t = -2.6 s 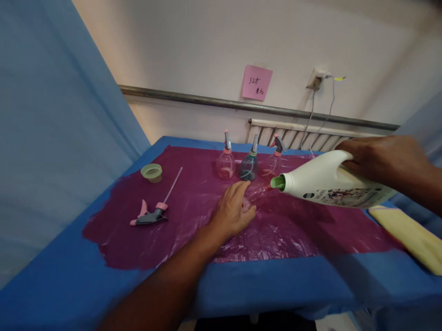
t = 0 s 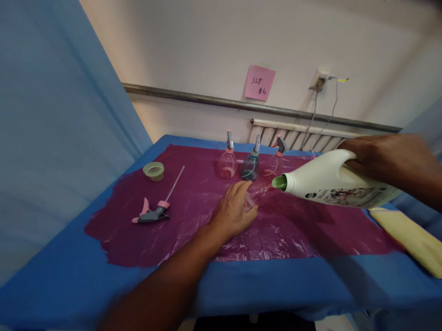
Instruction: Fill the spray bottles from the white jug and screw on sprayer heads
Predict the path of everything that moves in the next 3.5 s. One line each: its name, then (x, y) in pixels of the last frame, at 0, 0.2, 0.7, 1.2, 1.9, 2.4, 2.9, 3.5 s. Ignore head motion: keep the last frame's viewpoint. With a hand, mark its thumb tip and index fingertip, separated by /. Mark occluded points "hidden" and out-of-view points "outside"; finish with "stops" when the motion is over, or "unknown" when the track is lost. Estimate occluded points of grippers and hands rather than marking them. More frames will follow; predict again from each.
white detergent jug: (337, 181) (337, 181) (337, 181) (334, 180) (326, 187) (329, 178) (333, 180) (339, 182)
clear pink spray bottle: (256, 194) (256, 194) (256, 194) (256, 193) (253, 192) (246, 193) stops
left hand: (252, 207)/(253, 183) (252, 207)/(253, 183) (252, 207)/(252, 183) (252, 207)/(251, 182) (252, 204)/(248, 179) (248, 203)/(241, 180) stops
right hand: (346, 158)/(343, 155) (346, 158)/(344, 156) (344, 159)/(342, 156) (343, 160)/(341, 156) (335, 165)/(333, 162) (338, 170)/(339, 169) unknown

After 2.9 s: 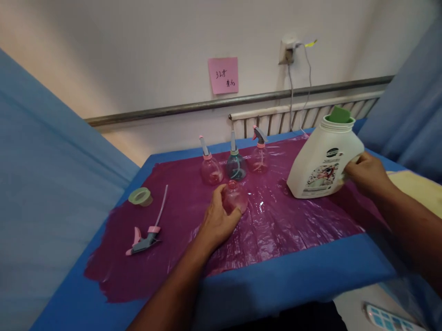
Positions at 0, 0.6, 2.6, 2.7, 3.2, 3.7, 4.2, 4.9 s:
clear pink spray bottle: (235, 198) (237, 199) (235, 203) (236, 203) (236, 202) (238, 203) stops
grey and pink sprayer head: (144, 242) (144, 242) (234, 120) (239, 131) (248, 136) (232, 176) (231, 178) (236, 177)

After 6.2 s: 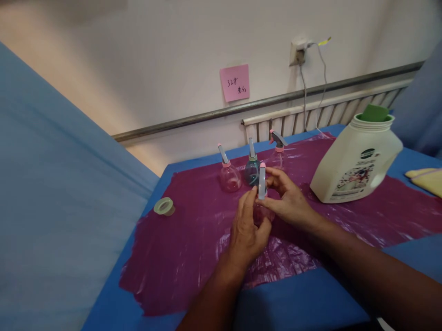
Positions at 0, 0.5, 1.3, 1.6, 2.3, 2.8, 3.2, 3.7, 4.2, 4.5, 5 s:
clear pink spray bottle: (262, 211) (262, 211) (263, 210) (263, 210) (262, 209) (262, 209) (263, 208) (265, 209) (269, 208) (248, 213) (201, 188)
grey and pink sprayer head: (262, 182) (261, 182) (261, 183) (261, 183) (261, 182) (260, 182) (259, 181) (264, 180) (261, 180) (227, 181) (183, 163)
left hand: (265, 216)/(256, 188) (265, 215)/(255, 187) (266, 216)/(254, 187) (266, 214)/(256, 187) (267, 214)/(256, 187) (266, 213)/(259, 189) (266, 213)/(257, 188) (265, 214)/(257, 188) (262, 217)/(254, 190) (241, 212)/(228, 193) (200, 185)/(188, 175)
right hand: (256, 199)/(261, 170) (262, 196)/(261, 167) (259, 198)/(261, 165) (260, 199)/(262, 166) (261, 198)/(263, 165) (259, 198)/(263, 166) (258, 198)/(262, 169) (259, 197)/(264, 170) (274, 184)/(274, 167) (275, 183)/(275, 167) (268, 193)/(263, 180)

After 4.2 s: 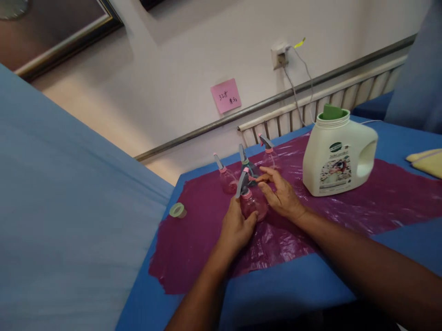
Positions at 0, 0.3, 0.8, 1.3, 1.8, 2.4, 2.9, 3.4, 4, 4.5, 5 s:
clear pink spray bottle: (254, 206) (237, 211) (202, 193) stops
grey and pink sprayer head: (243, 183) (216, 187) (186, 174) (190, 175) stops
clear pink spray bottle: (229, 181) (229, 181) (229, 181) (229, 181) (229, 182) (242, 194) (254, 211) stops
grey and pink sprayer head: (219, 163) (219, 163) (219, 163) (219, 163) (220, 164) (230, 169) (249, 185) (245, 185) stops
left hand: (255, 214)/(247, 191) (236, 211)/(225, 195) (204, 190)/(194, 183) (207, 191)/(192, 185) (235, 183)/(217, 173) (247, 196)/(237, 182) (262, 213)/(253, 192) stops
right hand: (259, 185)/(259, 169) (260, 184)/(261, 169) (254, 193)/(250, 182) (250, 198)/(245, 190) (249, 200)/(245, 192) (256, 187)/(253, 178) (251, 198)/(253, 186) (250, 199)/(253, 184) (251, 200)/(251, 175) stops

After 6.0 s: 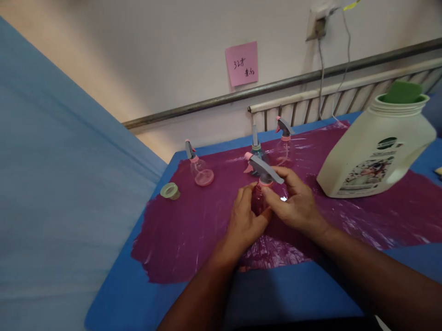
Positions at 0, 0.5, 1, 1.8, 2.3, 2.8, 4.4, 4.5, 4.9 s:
white detergent jug: (376, 147) (376, 147) (376, 147) (376, 147) (376, 147) (376, 147) (367, 155) (367, 154) (358, 167)
clear pink spray bottle: (259, 200) (267, 200) (269, 199) (271, 197) (270, 198) (271, 189) (259, 191) (259, 189) (263, 189)
grey and pink sprayer head: (262, 169) (288, 164) (171, 251) (175, 260) (171, 244) (174, 238) stops
right hand: (265, 186)/(264, 171) (263, 194)/(270, 175) (188, 232)/(180, 239) (183, 232)/(155, 232) (178, 237)/(176, 242) (236, 235)/(216, 232) (400, 147)/(393, 148) (405, 142)/(397, 145) (386, 137)/(390, 141)

